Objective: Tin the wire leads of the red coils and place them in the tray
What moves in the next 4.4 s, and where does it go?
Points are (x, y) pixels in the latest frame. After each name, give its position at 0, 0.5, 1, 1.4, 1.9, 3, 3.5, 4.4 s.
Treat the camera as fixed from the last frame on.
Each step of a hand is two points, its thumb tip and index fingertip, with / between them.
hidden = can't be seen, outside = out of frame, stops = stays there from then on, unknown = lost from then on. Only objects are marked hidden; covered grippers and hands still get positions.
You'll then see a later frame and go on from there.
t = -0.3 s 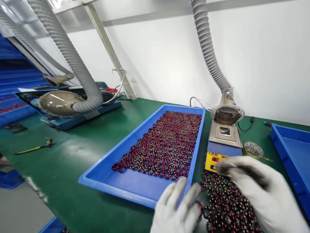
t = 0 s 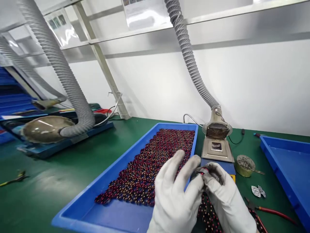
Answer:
red wire-wound ring coil: (201, 175) (201, 179) (202, 182) (198, 181) (200, 179) (201, 179) (194, 187) (197, 187)
left hand: (193, 181)/(200, 178) (196, 183)/(202, 171) (199, 183)/(203, 177) (194, 182)/(200, 178) (195, 180)/(199, 178) (187, 180)/(190, 166) (184, 175)/(187, 178) (188, 191)/(194, 186)
right hand: (205, 176)/(204, 169) (204, 189)/(203, 174) (208, 179)/(208, 173) (213, 175)/(217, 167) (201, 180)/(200, 172) (208, 178)/(201, 174) (201, 183)/(199, 176) (200, 183)/(199, 178)

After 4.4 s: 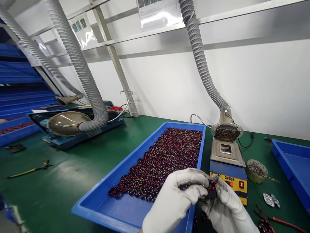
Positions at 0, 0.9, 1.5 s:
left hand: (203, 194)/(211, 189) (209, 182)/(210, 167) (203, 175)/(203, 165)
right hand: (214, 186)/(212, 181) (214, 192)/(217, 207) (208, 199)/(211, 213)

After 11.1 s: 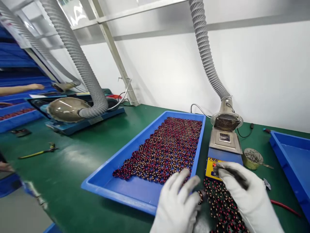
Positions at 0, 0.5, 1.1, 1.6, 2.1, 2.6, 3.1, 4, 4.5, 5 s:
red wire-wound ring coil: (201, 197) (202, 193) (217, 175) (216, 174) (217, 169) (213, 174) (213, 173) (216, 176) (216, 173) (216, 178)
left hand: (202, 201)/(201, 201) (196, 195)/(192, 166) (209, 178)/(224, 169) (209, 171)/(218, 167) (209, 169)/(219, 161) (202, 163)/(207, 164) (198, 158)/(201, 162) (208, 176)/(216, 182) (207, 171)/(213, 177) (210, 166)/(213, 163)
right hand: (220, 177)/(218, 170) (205, 187)/(203, 165) (217, 184)/(218, 172) (218, 174)/(220, 170) (216, 171)/(215, 159) (217, 177)/(212, 166) (218, 174)/(212, 166) (220, 174)/(212, 166) (218, 178)/(217, 166) (217, 183)/(216, 183)

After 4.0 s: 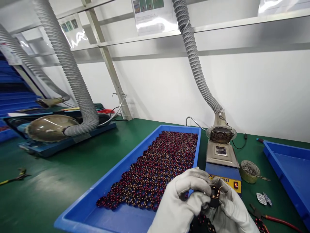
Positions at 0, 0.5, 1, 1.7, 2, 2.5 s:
left hand: (207, 197)/(214, 203) (205, 191)/(211, 198) (207, 186)/(211, 182) (210, 191)/(209, 181) (193, 181)/(191, 167) (190, 171)/(186, 163)
right hand: (218, 193)/(210, 185) (217, 198)/(216, 184) (216, 204)/(215, 204) (213, 206)/(210, 210) (211, 206)/(209, 209) (210, 202)/(209, 211)

